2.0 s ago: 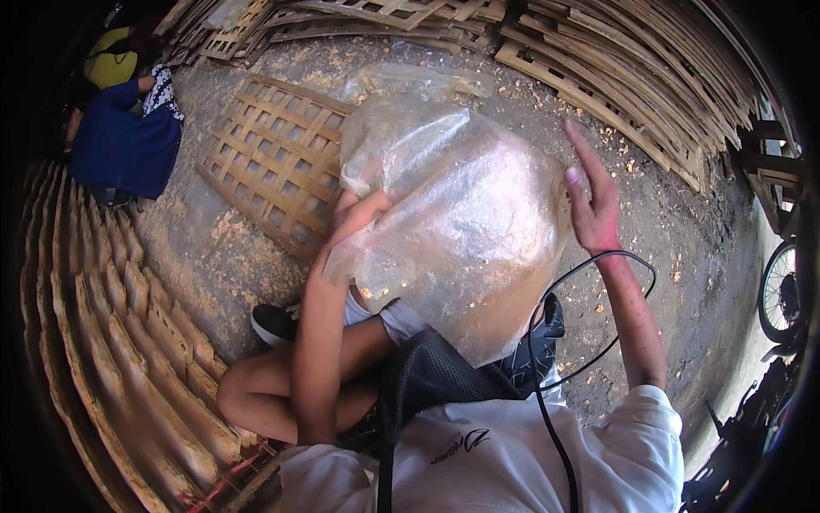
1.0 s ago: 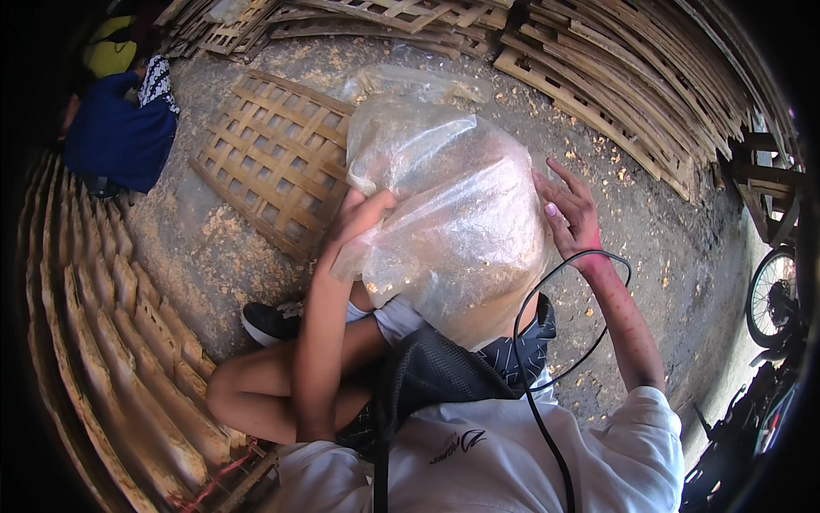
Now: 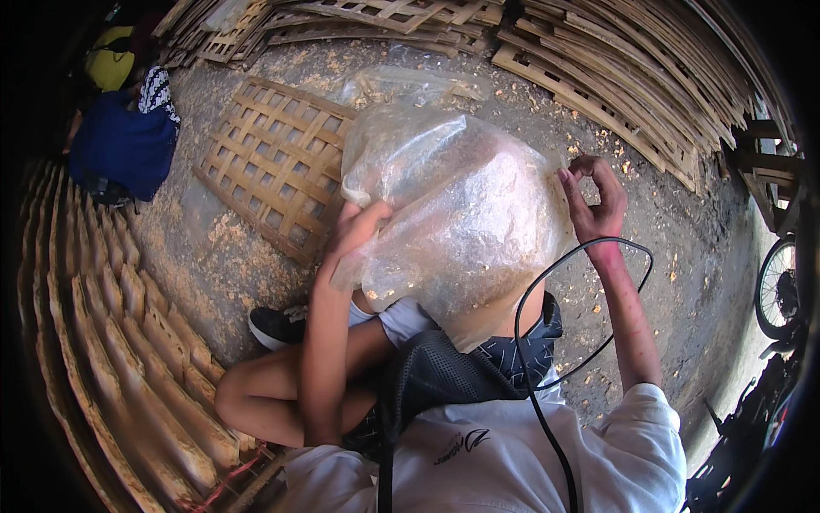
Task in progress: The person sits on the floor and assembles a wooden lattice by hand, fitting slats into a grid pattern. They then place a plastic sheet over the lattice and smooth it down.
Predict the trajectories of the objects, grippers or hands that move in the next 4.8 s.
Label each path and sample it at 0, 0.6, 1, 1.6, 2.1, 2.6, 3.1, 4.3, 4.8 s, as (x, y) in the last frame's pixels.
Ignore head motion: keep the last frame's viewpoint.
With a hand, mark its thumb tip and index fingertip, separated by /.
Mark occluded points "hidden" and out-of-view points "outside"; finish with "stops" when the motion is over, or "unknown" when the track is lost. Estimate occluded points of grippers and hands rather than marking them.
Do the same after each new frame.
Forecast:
translucent plastic sheet: (451, 215) (457, 219) (456, 219) (453, 213) (459, 221) (460, 219) (461, 215) (513, 163) (511, 154)
left hand: (387, 207)/(387, 181) (389, 210)/(390, 181) (388, 214)/(392, 188) (387, 212)/(386, 182) (390, 214)/(390, 187) (393, 212)/(390, 191) (399, 212)/(402, 191) (497, 178)/(506, 145) (490, 184)/(524, 161)
right hand: (564, 175)/(574, 176) (590, 171)/(596, 175) (587, 186)/(586, 176) (565, 210)/(562, 207) (583, 186)/(572, 191) (587, 178)/(579, 177) (548, 168)/(549, 166) (601, 145)/(627, 136) (545, 192)/(560, 126)

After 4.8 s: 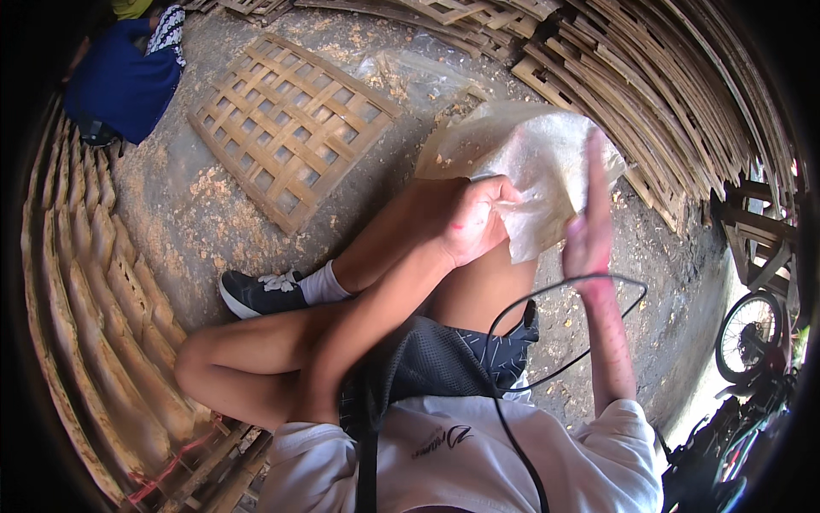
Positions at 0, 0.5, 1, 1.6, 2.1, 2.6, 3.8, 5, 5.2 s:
translucent plastic sheet: (528, 160) (531, 151) (512, 162) (511, 163) (563, 174) (558, 167) (548, 175) (547, 192) (539, 190)
left hand: (504, 184)/(537, 170) (518, 153)/(551, 155) (552, 225)/(559, 199) (535, 209)/(535, 185) (526, 123)/(513, 146) (466, 110)/(429, 113) (490, 106)/(456, 56) (548, 165)/(549, 123) (531, 160)/(519, 148)
right hand: (553, 202)/(578, 145) (526, 229)/(548, 170) (552, 248)/(514, 166) (523, 236)/(533, 181) (569, 229)/(566, 182) (563, 230)/(572, 177) (521, 233)/(518, 193) (502, 240)/(494, 191) (503, 250)/(492, 196)

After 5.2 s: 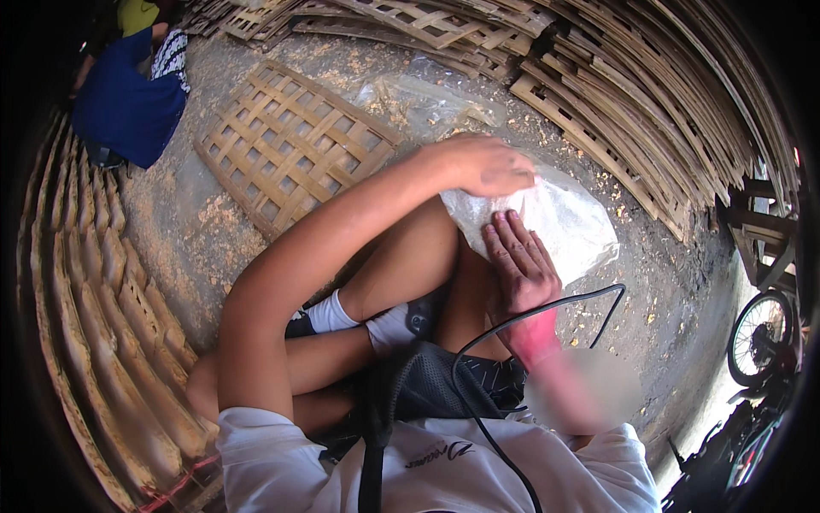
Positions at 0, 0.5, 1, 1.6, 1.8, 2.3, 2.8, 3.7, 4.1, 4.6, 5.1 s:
translucent plastic sheet: (538, 215) (510, 220) (468, 245) (467, 247) (453, 243) (397, 224) (409, 199) (404, 202) (337, 100) (286, 194) (304, 180)
left hand: (529, 185)/(518, 172) (400, 169)/(403, 200) (420, 219)/(425, 235) (407, 205)/(415, 217) (396, 192)/(394, 200) (280, 191)/(278, 191) (246, 179)/(260, 176) (246, 195)/(250, 174) (195, 202)/(231, 189) (203, 188)/(245, 164) (245, 170)/(248, 165)
right hand: (503, 278)/(490, 225) (446, 292)/(449, 251) (479, 207)/(465, 170) (523, 155)/(505, 145) (528, 177)/(501, 171) (536, 210)/(511, 196) (581, 129)/(580, 122) (587, 110)/(579, 106) (511, 69)/(491, 62) (365, 203)/(376, 170) (410, 71)/(409, 86)

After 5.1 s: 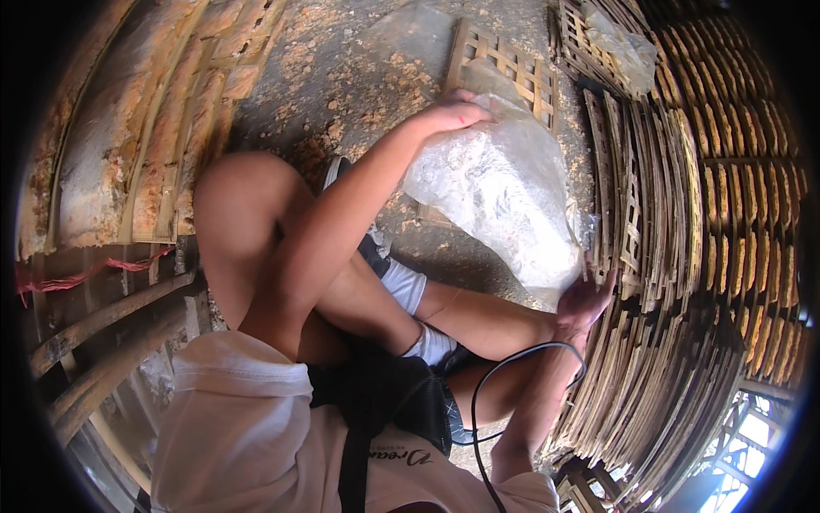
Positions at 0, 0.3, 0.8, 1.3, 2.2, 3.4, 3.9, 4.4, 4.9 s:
translucent plastic sheet: (497, 186) (500, 170) (533, 182) (531, 183) (530, 185) (528, 181) (524, 186) (524, 195) (526, 197)
left hand: (490, 119)/(486, 111) (520, 123)/(517, 129) (551, 162)/(550, 176) (549, 169)/(548, 177) (542, 205)/(557, 194) (532, 216)/(558, 207) (525, 219)/(550, 198) (559, 198)/(543, 200) (538, 203)/(537, 198)
right hand: (618, 267)/(594, 249) (574, 178)/(592, 158) (542, 201)/(551, 188) (611, 217)/(610, 219) (572, 214)/(570, 214) (625, 236)/(624, 242) (565, 216)/(584, 198) (560, 212)/(565, 206) (617, 231)/(628, 223)

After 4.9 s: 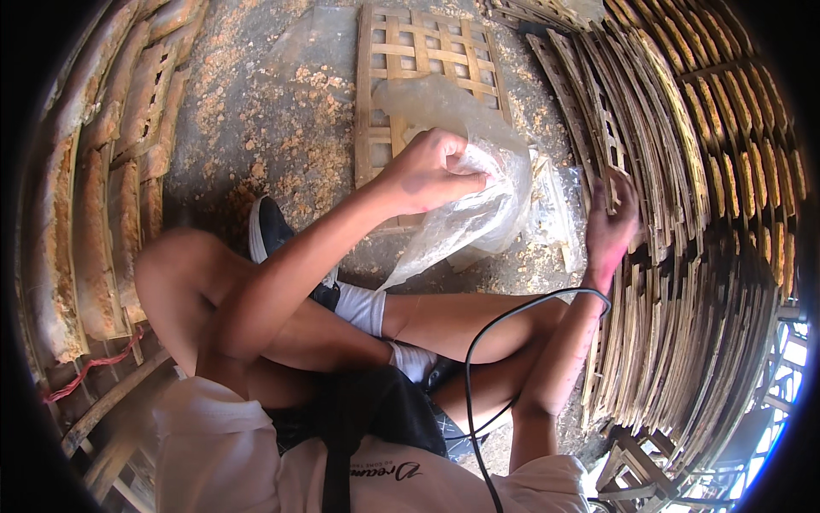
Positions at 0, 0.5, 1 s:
left hand: (482, 180)/(483, 174) (473, 183)/(490, 177) (464, 178)/(495, 143)
right hand: (597, 183)/(609, 170) (494, 190)/(497, 163) (547, 190)/(545, 180)

